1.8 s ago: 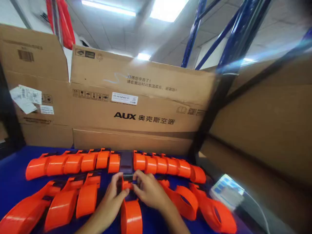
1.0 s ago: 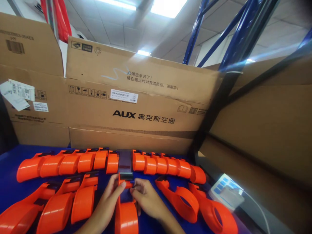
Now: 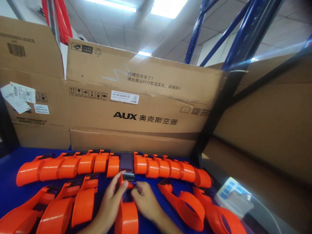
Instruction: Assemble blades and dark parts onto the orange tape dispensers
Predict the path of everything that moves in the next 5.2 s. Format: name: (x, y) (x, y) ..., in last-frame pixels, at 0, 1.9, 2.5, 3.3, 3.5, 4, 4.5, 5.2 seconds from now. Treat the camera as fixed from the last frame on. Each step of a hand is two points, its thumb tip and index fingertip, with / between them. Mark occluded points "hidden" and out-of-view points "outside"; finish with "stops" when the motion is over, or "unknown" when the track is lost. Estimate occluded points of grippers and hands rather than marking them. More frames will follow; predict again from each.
orange tape dispenser: (127, 213) hidden (120, 228) (123, 231) (120, 229) (126, 226) (126, 230) (123, 232)
dark blade cover: (128, 177) hidden (125, 181) (126, 189) (124, 187) (124, 186) (124, 188) (126, 190)
small dark blue clip: hidden hidden hidden (134, 196) (130, 195) (132, 189) (132, 191) (134, 197)
right hand: (132, 189)/(133, 194) (138, 222)/(131, 218) (132, 197)/(131, 184) (134, 198)/(129, 190) (133, 198)/(130, 184) (134, 201)/(130, 182) (137, 202)/(130, 184) (136, 200)/(131, 189)

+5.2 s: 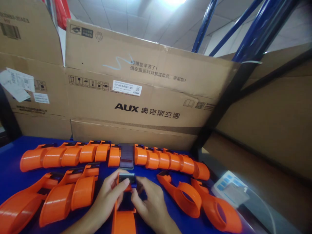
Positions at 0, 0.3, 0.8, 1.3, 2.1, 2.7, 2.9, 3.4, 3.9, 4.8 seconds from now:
orange tape dispenser: (124, 216) (124, 217) (116, 215) (119, 215) (122, 214) (121, 212) (121, 211) (122, 211) (122, 213) (117, 209)
silver cutter blade: hidden hidden hidden hidden (122, 172) (123, 172) (123, 172) (125, 173) (126, 174) (139, 169)
dark blade cover: (127, 179) (127, 179) (123, 176) (126, 177) (125, 176) (136, 179) (134, 180) hidden hidden hidden
small dark blue clip: (135, 185) (135, 185) (147, 176) (142, 175) hidden hidden hidden hidden hidden hidden
left hand: (130, 177)/(131, 180) (129, 178)/(131, 177) (124, 172)/(127, 172) (126, 174)/(127, 175) (127, 176)/(127, 177) (125, 174)/(125, 176) (126, 173)/(126, 174) (128, 175)/(126, 174) (130, 176)/(128, 177) (122, 171)/(122, 173)
right hand: (136, 188)/(132, 178) (136, 188)/(133, 179) (146, 172)/(145, 180) (142, 174)/(140, 172) (133, 182)/(129, 171) (133, 177)/(130, 172) (133, 178)/(130, 178) (134, 172)/(130, 174) (131, 172)/(131, 177) (145, 166)/(145, 170)

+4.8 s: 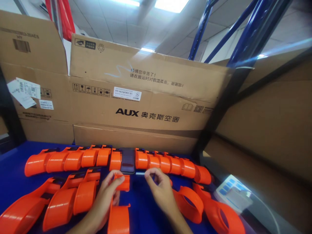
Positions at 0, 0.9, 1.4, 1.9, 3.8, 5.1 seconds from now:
orange tape dispenser: (118, 215) (120, 209) (148, 179) (109, 189) (84, 202) (84, 202)
orange tape dispenser: (85, 194) (85, 194) (85, 194) (85, 194) hidden (125, 192)
silver cutter blade: (140, 174) (130, 192) stops
dark blade cover: (96, 170) (96, 170) (96, 170) (96, 170) hidden (125, 163)
left hand: (123, 176)/(123, 177) (118, 170)/(118, 171) (119, 183)/(123, 182) (107, 225)/(116, 212) (114, 170)/(114, 167) (124, 165)/(122, 164)
right hand: (146, 171)/(146, 174) outside/(126, 185) (157, 197)/(148, 169) (109, 228)/(111, 184) unknown

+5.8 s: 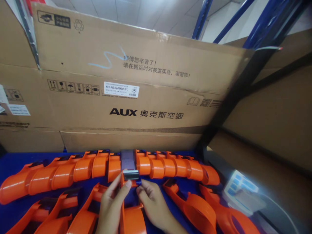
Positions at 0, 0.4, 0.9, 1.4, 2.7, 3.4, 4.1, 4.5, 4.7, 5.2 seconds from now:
orange tape dispenser: (133, 216) (133, 218) (118, 228) outside (133, 233) (129, 232) (132, 231) (131, 233) outside outside
silver cutter blade: (131, 171) (130, 172) hidden hidden (131, 178) (127, 177) (128, 179) (129, 180) (130, 180) (133, 188)
dark blade cover: (131, 175) (131, 176) (122, 173) (130, 178) (132, 183) (127, 182) (128, 182) (127, 182) (130, 185) (133, 193)
small dark blue clip: (138, 183) (138, 183) (132, 174) (141, 182) (141, 189) (137, 186) (137, 183) (137, 185) (140, 190) (148, 190)
left hand: (129, 179)/(127, 172) (130, 178)/(127, 171) (118, 177)/(125, 174) (127, 183)/(130, 172) (136, 186)/(134, 182) (132, 183)/(128, 184) (134, 184)/(133, 179) (134, 185)/(132, 181) (135, 185)/(133, 185) (136, 191)/(134, 192)
right hand: (138, 185)/(138, 194) (138, 185)/(142, 196) (130, 197)/(129, 192) (122, 218)/(123, 219) (140, 192)/(136, 180) (139, 194)/(134, 171) (142, 195)/(135, 172) (141, 194)/(135, 174) (141, 195)/(136, 180) (153, 188)/(145, 183)

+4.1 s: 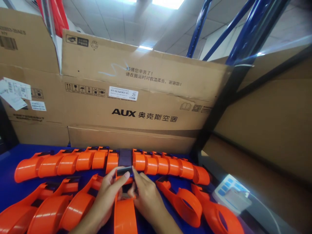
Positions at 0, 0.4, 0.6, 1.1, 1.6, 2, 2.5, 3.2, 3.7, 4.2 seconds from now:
orange tape dispenser: (125, 212) (123, 212) (125, 214) (122, 219) (123, 218) (122, 219) (122, 218) (122, 217) (124, 216) (123, 220)
silver cutter blade: (125, 168) (125, 169) (126, 170) (128, 175) (127, 173) (126, 172) (124, 171) (123, 169) (125, 170) (130, 175)
dark blade cover: (124, 172) (123, 171) (126, 174) (128, 180) (128, 179) (127, 177) (130, 176) (136, 185) hidden hidden
small dark blue clip: (132, 174) (132, 174) (134, 178) (141, 177) hidden hidden hidden hidden hidden hidden
left hand: (129, 172)/(129, 171) (129, 172)/(128, 172) (129, 173)/(128, 175) (130, 177)/(128, 180) (129, 177)/(125, 181) (129, 174)/(127, 177) (127, 173)/(126, 174) (125, 171)/(124, 176) (127, 172)/(126, 173) (132, 179)/(129, 177)
right hand: (136, 185)/(131, 163) (135, 183)/(130, 164) (134, 182)/(132, 169) (145, 176)/(139, 172) (141, 190)/(138, 190) (138, 177)/(134, 172) (133, 180)/(129, 174) (133, 186)/(131, 184) (135, 174)/(133, 175) (131, 177)/(132, 177)

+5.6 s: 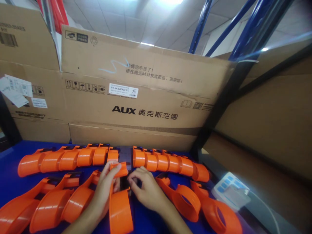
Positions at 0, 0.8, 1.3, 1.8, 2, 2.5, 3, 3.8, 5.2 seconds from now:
orange tape dispenser: (120, 205) (164, 210) (176, 217) (175, 212) stops
orange tape dispenser: (184, 201) (184, 201) (184, 201) (187, 197) (201, 193) (130, 182) (124, 190) (122, 198) (114, 199)
left hand: (121, 164)/(119, 166) (120, 163)/(123, 161) (123, 163)/(125, 165) (123, 163)/(126, 165) (127, 170)/(129, 173) (117, 164)/(128, 161) (127, 160)/(124, 160) (123, 163)/(121, 155) (114, 159)/(115, 159)
right hand: (131, 179)/(129, 184) (165, 210)/(161, 205) (181, 202)/(175, 196) (188, 189)/(189, 189) (195, 187)/(196, 181) (125, 181)/(133, 166) unknown

